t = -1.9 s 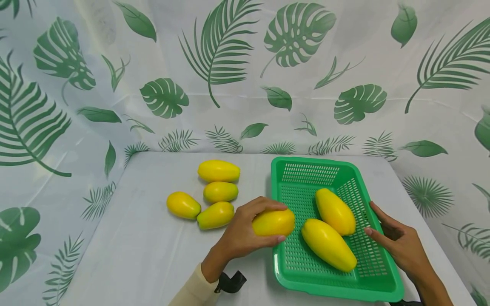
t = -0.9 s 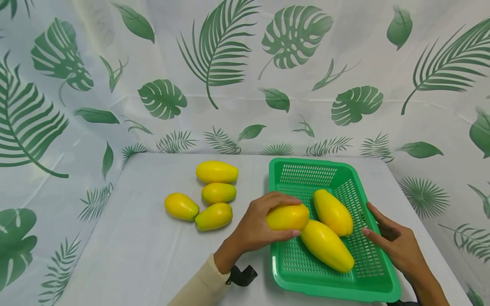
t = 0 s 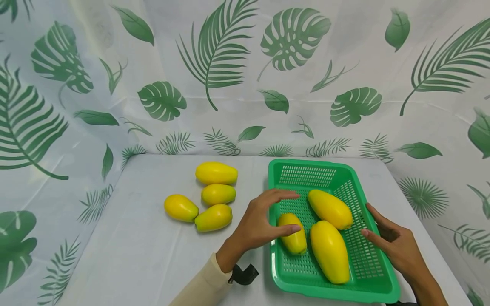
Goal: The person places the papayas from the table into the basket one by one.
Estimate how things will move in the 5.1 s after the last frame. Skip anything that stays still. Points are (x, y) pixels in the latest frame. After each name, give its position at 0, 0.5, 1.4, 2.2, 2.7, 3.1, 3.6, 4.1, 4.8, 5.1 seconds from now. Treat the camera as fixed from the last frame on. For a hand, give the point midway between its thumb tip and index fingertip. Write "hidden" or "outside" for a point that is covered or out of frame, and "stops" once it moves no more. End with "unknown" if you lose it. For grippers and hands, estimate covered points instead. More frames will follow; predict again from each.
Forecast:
small yellow papaya: (292, 234) (296, 244) stops
left hand: (307, 211) (269, 209) (213, 201) (203, 201) (198, 201) (197, 195) (192, 199) (195, 202) (196, 193) (201, 191)

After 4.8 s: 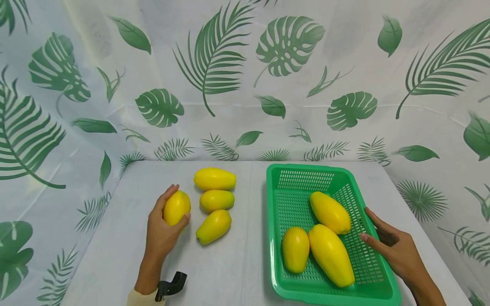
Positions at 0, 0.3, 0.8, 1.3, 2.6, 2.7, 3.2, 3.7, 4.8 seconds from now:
small yellow papaya: (177, 209) (182, 207) (201, 202) (222, 200) (262, 198) (264, 199) (275, 201) (283, 202) (294, 218)
left hand: (193, 198) (199, 196) (218, 193) (239, 192) (279, 193) (282, 193) (292, 195) (301, 195) (280, 199)

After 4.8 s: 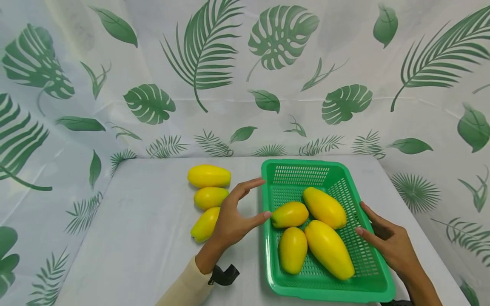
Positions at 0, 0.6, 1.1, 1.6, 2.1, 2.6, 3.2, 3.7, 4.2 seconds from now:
small yellow papaya: (207, 224) (207, 224) (207, 224) (207, 224) (212, 225) (214, 227) (220, 220) (232, 214) (242, 209)
left hand: (275, 196) (256, 201) (242, 205) (231, 209) (233, 219) (235, 221) (240, 214) (251, 209) (261, 203)

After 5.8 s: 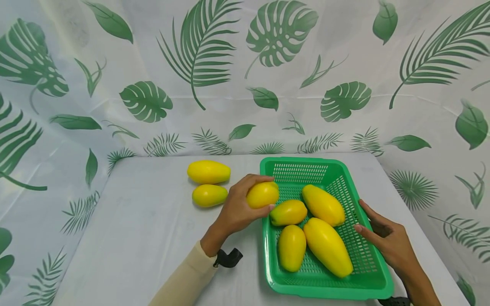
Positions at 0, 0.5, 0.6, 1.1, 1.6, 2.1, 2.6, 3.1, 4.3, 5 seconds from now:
small yellow papaya: (261, 196) (268, 194) (270, 194) (278, 190) (285, 189) (288, 193) (282, 191) stops
left hand: (282, 192) (289, 190) (290, 190) (299, 186) (305, 185) (304, 184) (292, 185) (280, 188) (242, 189) (230, 190)

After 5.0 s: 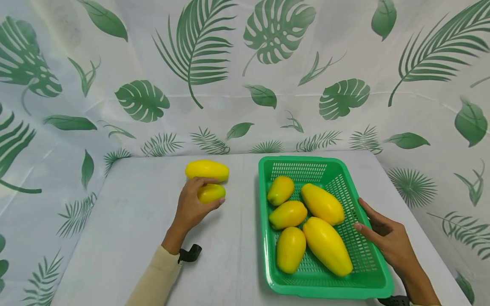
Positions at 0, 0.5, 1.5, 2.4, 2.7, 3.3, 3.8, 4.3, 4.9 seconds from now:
small yellow papaya: (209, 194) (217, 206) (230, 200) (248, 198) (255, 197) (266, 191) (275, 185) (278, 181) (286, 179)
left hand: (229, 190) (235, 204) (248, 197) (266, 195) (274, 195) (285, 189) (293, 182) (296, 179) (303, 178)

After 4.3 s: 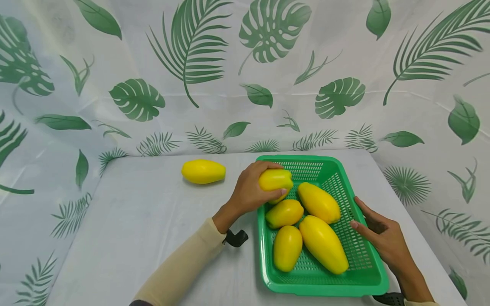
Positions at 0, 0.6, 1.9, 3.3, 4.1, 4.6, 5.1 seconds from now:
small yellow papaya: (274, 180) (282, 178) (303, 170) (297, 176) stops
left hand: (292, 178) (299, 176) (319, 169) (293, 161) (273, 162) (259, 163) (245, 164)

